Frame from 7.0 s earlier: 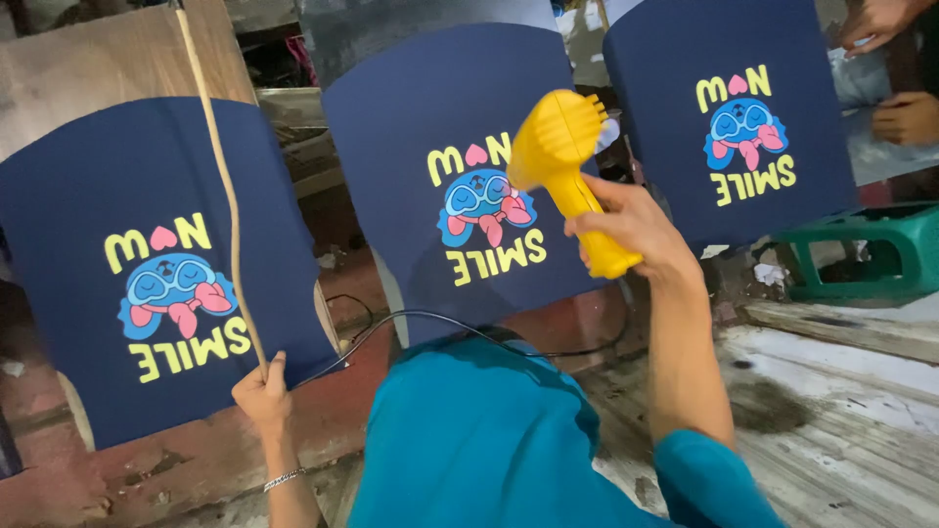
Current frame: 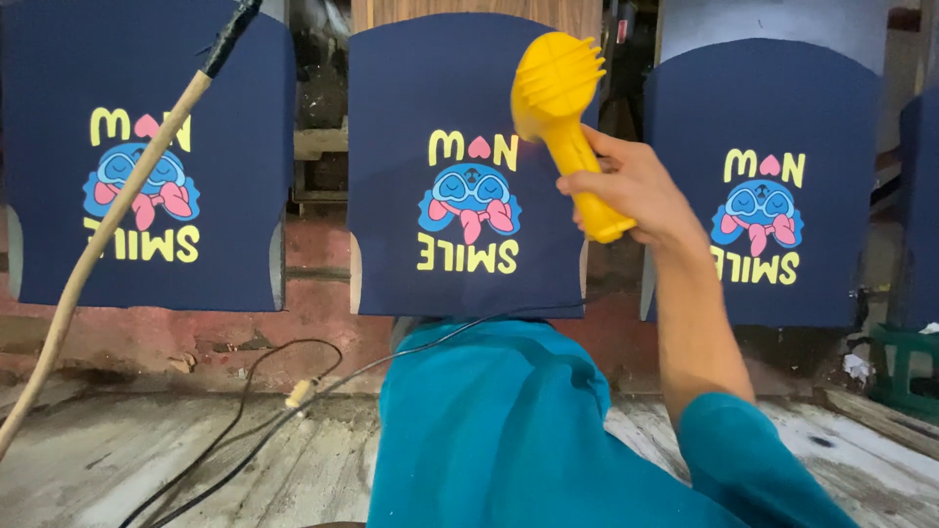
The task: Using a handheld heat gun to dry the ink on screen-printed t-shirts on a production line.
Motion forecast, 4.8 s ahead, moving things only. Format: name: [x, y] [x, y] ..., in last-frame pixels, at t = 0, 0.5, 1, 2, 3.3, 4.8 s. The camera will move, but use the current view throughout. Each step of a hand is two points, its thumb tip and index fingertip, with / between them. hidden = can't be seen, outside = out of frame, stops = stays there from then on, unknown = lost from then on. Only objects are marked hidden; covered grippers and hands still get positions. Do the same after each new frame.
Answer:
yellow heat gun: [565, 125] [569, 170] [550, 127] [459, 260] [455, 224] [475, 202]
beige power cable: hidden hidden [130, 246] [217, 130] [273, 134] [261, 111]
right hand: [559, 184]/[576, 130] [574, 230]/[576, 172] [552, 190]/[543, 137] [452, 313]/[470, 252] [430, 280]/[462, 229] [447, 254]/[490, 204]

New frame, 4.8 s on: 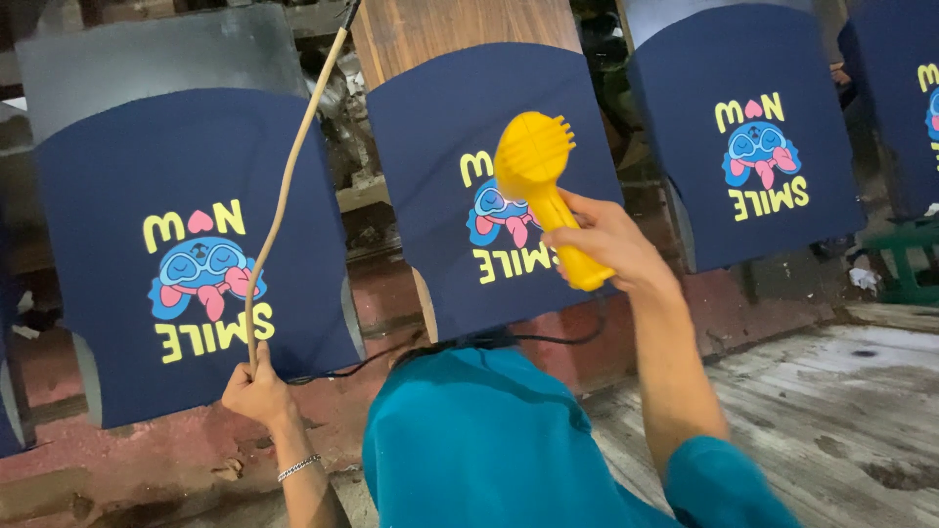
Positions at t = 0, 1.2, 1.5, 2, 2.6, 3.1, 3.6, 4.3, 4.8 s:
yellow heat gun: [543, 191] [570, 185] [551, 161] [555, 162] [538, 169] [573, 220] [579, 235] [597, 205] [612, 221]
right hand: [537, 239]/[549, 193] [567, 234]/[558, 198] [537, 206]/[551, 172] [546, 207]/[558, 172] [527, 218]/[540, 178] [566, 267]/[575, 222] [580, 284]/[584, 238] [592, 254]/[582, 222] [615, 266]/[600, 240]

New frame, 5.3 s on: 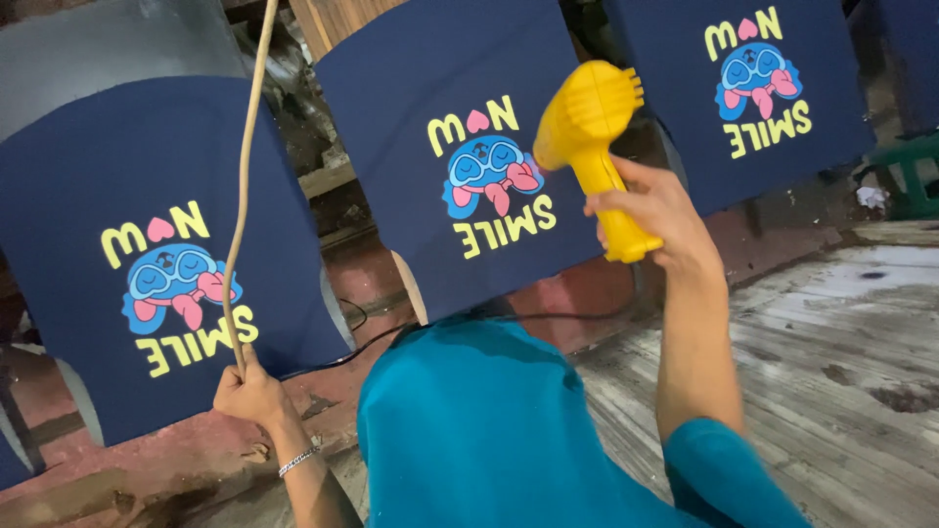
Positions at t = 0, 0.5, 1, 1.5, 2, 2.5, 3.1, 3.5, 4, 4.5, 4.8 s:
yellow heat gun: [594, 150] [591, 199] [506, 242] [527, 247] [515, 268] [515, 256] [538, 271] [548, 266] [548, 235] [582, 246] [587, 231]
beige power cable: [244, 176] [246, 179] [249, 192] [251, 192] [246, 139] [247, 168] [248, 202] [254, 209] [253, 211] [251, 202] [249, 198]
right hand: [583, 200]/[589, 163] [597, 246]/[590, 206] [522, 291]/[510, 233] [535, 295]/[522, 242] [545, 311]/[510, 268] [539, 306]/[510, 258] [550, 316]/[534, 255] [561, 312]/[550, 251] [554, 295]/[553, 236] [584, 296]/[584, 238] [582, 289]/[585, 236]

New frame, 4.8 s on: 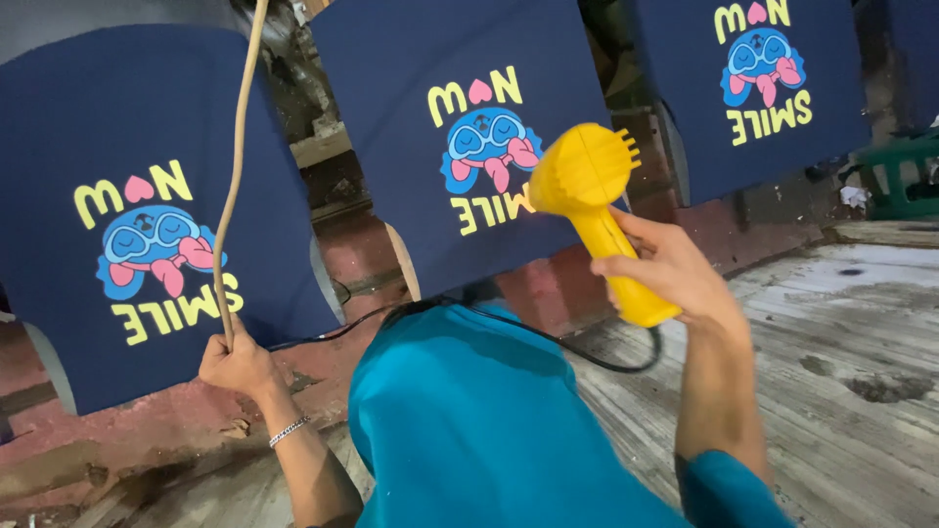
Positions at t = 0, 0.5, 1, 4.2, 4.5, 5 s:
yellow heat gun: [594, 211] [600, 220] [603, 177] [694, 369] [651, 361] [274, 290]
beige power cable: [238, 164] [245, 158] [252, 155] [260, 63] [179, 173] outside
left hand: [234, 318]/[248, 350] [237, 317]/[249, 350] [240, 320]/[252, 352] [164, 358]/[162, 385] [119, 467]/[136, 502] outside
right hand: [588, 269]/[591, 217] [599, 268]/[602, 218] [590, 236]/[598, 188] [686, 418]/[658, 378] [659, 427]/[621, 352] [283, 351]/[292, 319]

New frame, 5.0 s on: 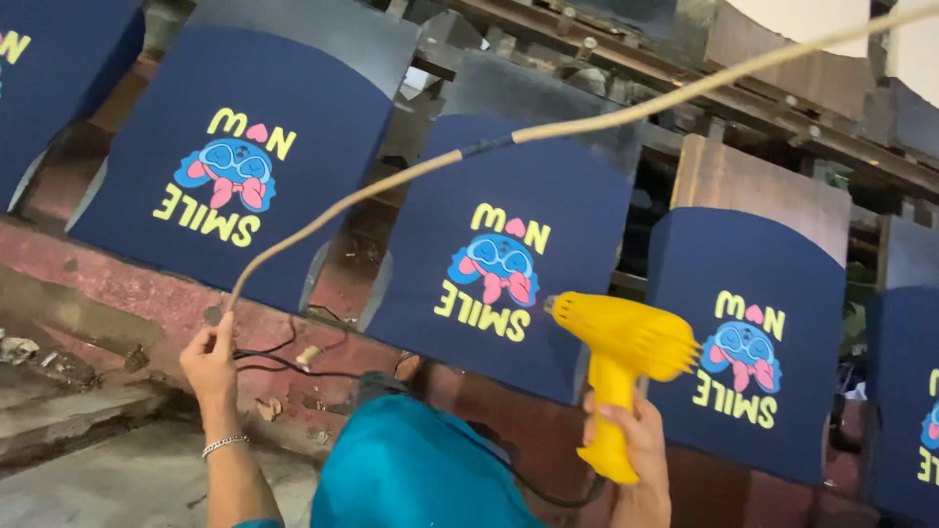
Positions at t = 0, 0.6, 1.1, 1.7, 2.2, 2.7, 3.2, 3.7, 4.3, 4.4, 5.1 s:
yellow heat gun: [616, 359] [522, 240] [512, 202] [497, 190] [521, 188] [524, 206] [545, 199] [569, 224] [567, 214] [575, 205] [590, 237]
beige power cable: [455, 155] [333, 141] [287, 121] [283, 105] [290, 115] [300, 129] [289, 120] [312, 128] [322, 112] [319, 111] [336, 102]
left hand: [230, 318]/[235, 348] [245, 250]/[237, 286] [210, 241]/[214, 286] [216, 239]/[221, 285] [215, 241]/[219, 286] [221, 243]/[220, 284] [221, 242]/[220, 283] [225, 242]/[221, 284] [234, 240]/[227, 285] [231, 239]/[224, 284] [228, 237]/[218, 285]
right hand: [604, 405]/[598, 383] [503, 270]/[510, 268] [495, 246]/[503, 239] [478, 226]/[491, 224] [500, 229]/[510, 226] [506, 238]/[514, 235] [520, 236]/[534, 227] [542, 262]/[562, 243] [538, 253]/[564, 230] [544, 244]/[569, 225] [570, 266]/[570, 268]

